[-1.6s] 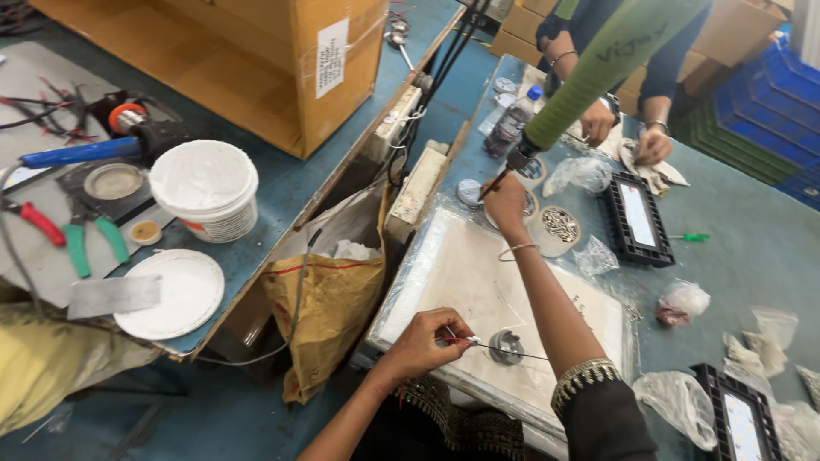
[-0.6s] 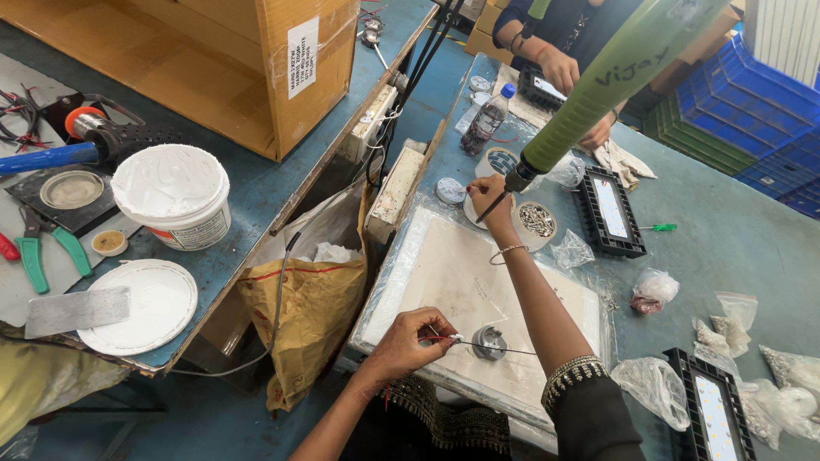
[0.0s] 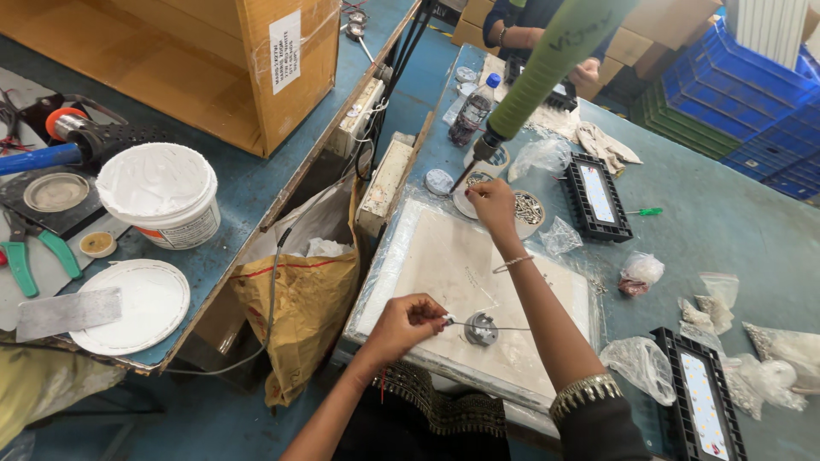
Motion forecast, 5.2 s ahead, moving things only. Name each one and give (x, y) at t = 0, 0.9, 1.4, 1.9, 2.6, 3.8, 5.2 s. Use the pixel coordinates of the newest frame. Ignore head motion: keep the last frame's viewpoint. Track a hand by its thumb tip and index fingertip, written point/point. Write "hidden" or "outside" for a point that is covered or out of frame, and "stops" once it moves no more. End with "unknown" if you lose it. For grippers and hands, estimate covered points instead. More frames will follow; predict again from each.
right hand: (468, 192)/(470, 187) (458, 189)/(454, 187) (462, 187)/(459, 189) (464, 193)/(462, 193) (495, 326)/(491, 314) (471, 343)/(467, 331) (473, 337)/(472, 325)

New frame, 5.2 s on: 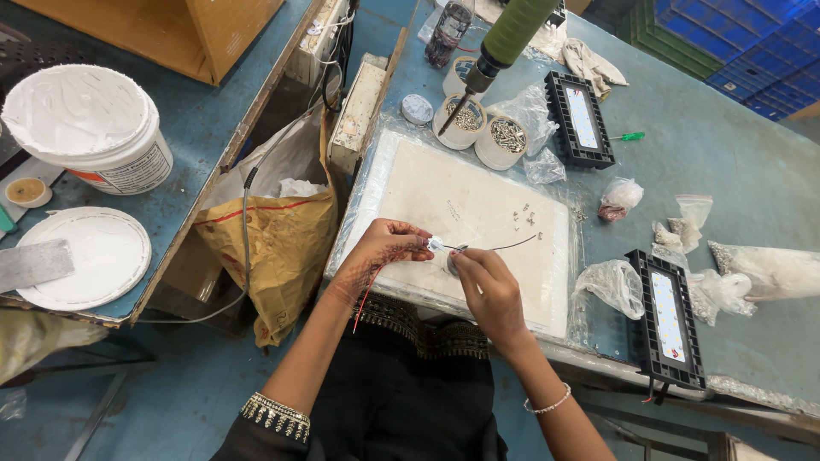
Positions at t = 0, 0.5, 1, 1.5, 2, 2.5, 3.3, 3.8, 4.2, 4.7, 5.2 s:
right hand: (456, 264)/(455, 253) (460, 271)/(452, 262) (462, 244)/(459, 237) (458, 258)/(457, 249) (455, 273)/(448, 264) (460, 260)/(456, 250) (462, 254)/(460, 247) (455, 271)/(455, 265) (463, 257)/(460, 249) (447, 107)/(451, 103) (438, 130)/(446, 109)

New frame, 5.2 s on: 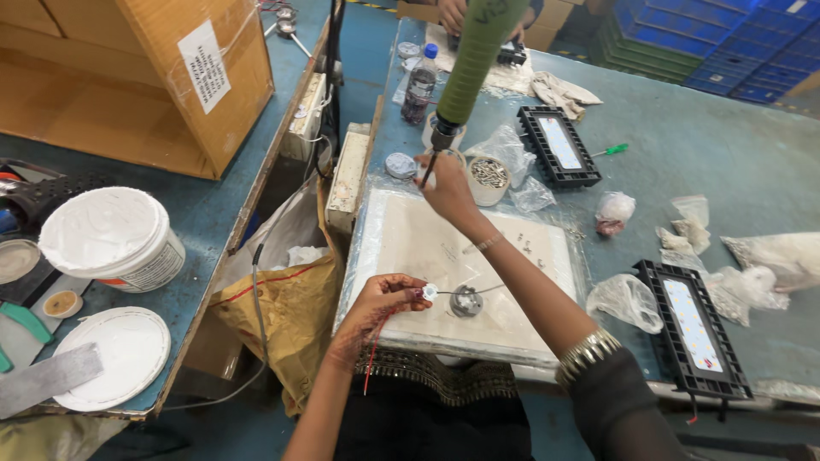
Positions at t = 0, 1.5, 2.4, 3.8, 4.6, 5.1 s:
small white LED board with red and black wires: (429, 292) (484, 390) (467, 296) (474, 298) (472, 297) (469, 304)
left hand: (416, 292)/(423, 287) (466, 389)/(474, 383) (449, 306)/(451, 304) (470, 320)/(461, 306) (465, 311)/(463, 301) (470, 318)/(462, 306)
right hand: (417, 180)/(420, 160) (505, 393)/(496, 391) (484, 301)/(478, 297) (494, 306)/(484, 305) (482, 335)/(489, 297) (466, 327)/(466, 285)

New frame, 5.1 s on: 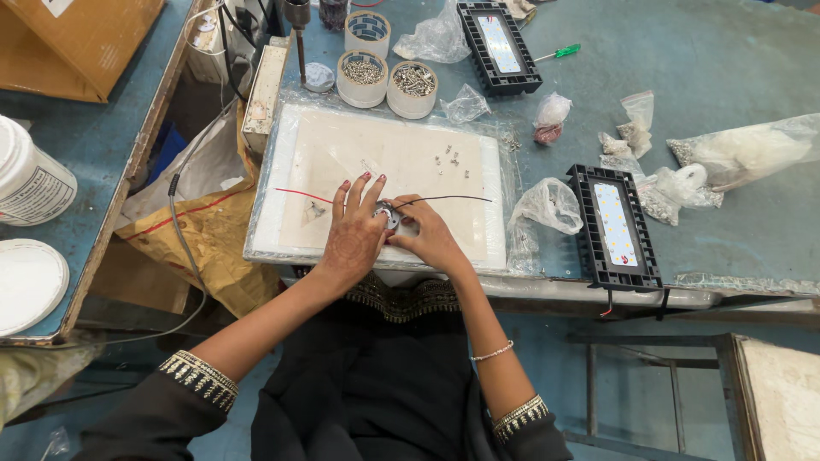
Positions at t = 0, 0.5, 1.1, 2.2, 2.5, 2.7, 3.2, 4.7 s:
small white LED board with red and black wires: (388, 219) (392, 221) (389, 220) (376, 230) (375, 230) (375, 231) (377, 229) (384, 248)
round grey metal housing: (387, 220) (391, 220) (389, 220) (376, 232) (376, 233) (375, 234) (377, 231) (383, 249)
left hand: (389, 234)/(381, 222) (381, 236)/(380, 224) (383, 234)/(376, 225) (374, 229)/(369, 211) (374, 230)/(370, 210) (374, 232)/(370, 212) (374, 230)/(372, 213) (374, 269)/(379, 242)
right hand: (386, 242)/(384, 201) (389, 240)/(385, 202) (382, 241)/(383, 202) (360, 242)/(391, 222) (363, 242)/(390, 223) (364, 244)/(390, 224) (362, 243)/(392, 223) (398, 259)/(375, 233)

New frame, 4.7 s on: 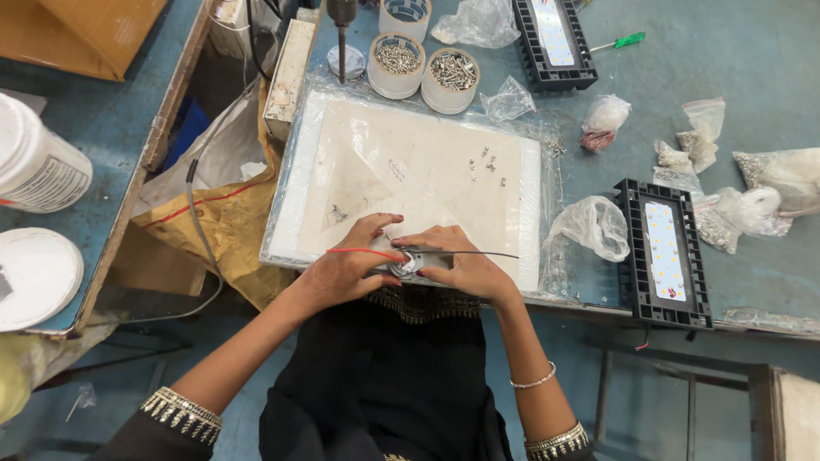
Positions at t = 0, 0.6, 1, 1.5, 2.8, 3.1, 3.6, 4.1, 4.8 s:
left hand: (396, 286)/(404, 259) (384, 268)/(398, 259) (390, 270)/(395, 257) (397, 272)/(401, 258) (401, 283)/(401, 259) (405, 286)/(404, 261) stops
right hand: (423, 276)/(400, 246) (416, 276)/(402, 246) (410, 279)/(401, 248) (422, 279)/(403, 246) (420, 279)/(406, 244) (422, 260)/(414, 244) (393, 214)/(395, 221) (568, 154)/(569, 151) (557, 136)/(558, 126)

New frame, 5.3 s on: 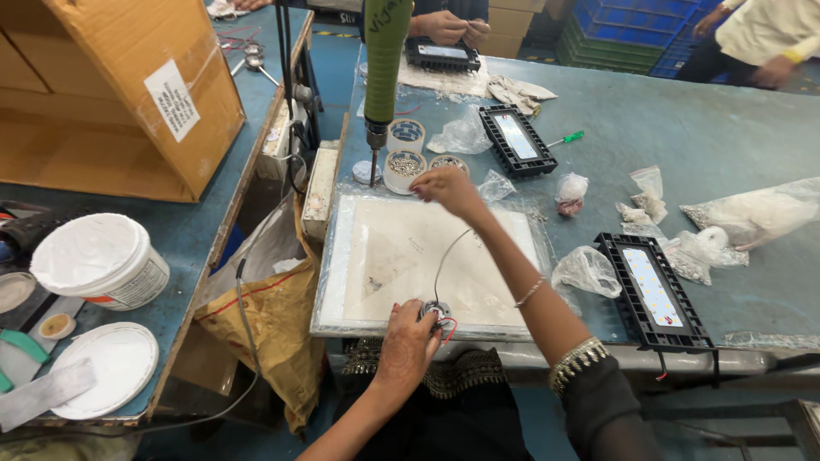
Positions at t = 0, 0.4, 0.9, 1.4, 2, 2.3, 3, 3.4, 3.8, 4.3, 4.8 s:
green hanging electric screwdriver: (383, 61) (383, 61) (370, 51) (379, 56) (360, 53) (354, 71) (339, 45) (366, 45) (383, 54) (354, 55) (358, 50)
right hand: (418, 190)/(412, 187) (370, 193)/(363, 189) (373, 183)/(372, 184) (373, 182)/(382, 184) (353, 185)/(363, 179) (347, 199)/(349, 201) (342, 175)/(350, 169) (366, 174)/(378, 169) (379, 182)/(386, 178) (361, 189)/(367, 188) (364, 186)/(362, 167)

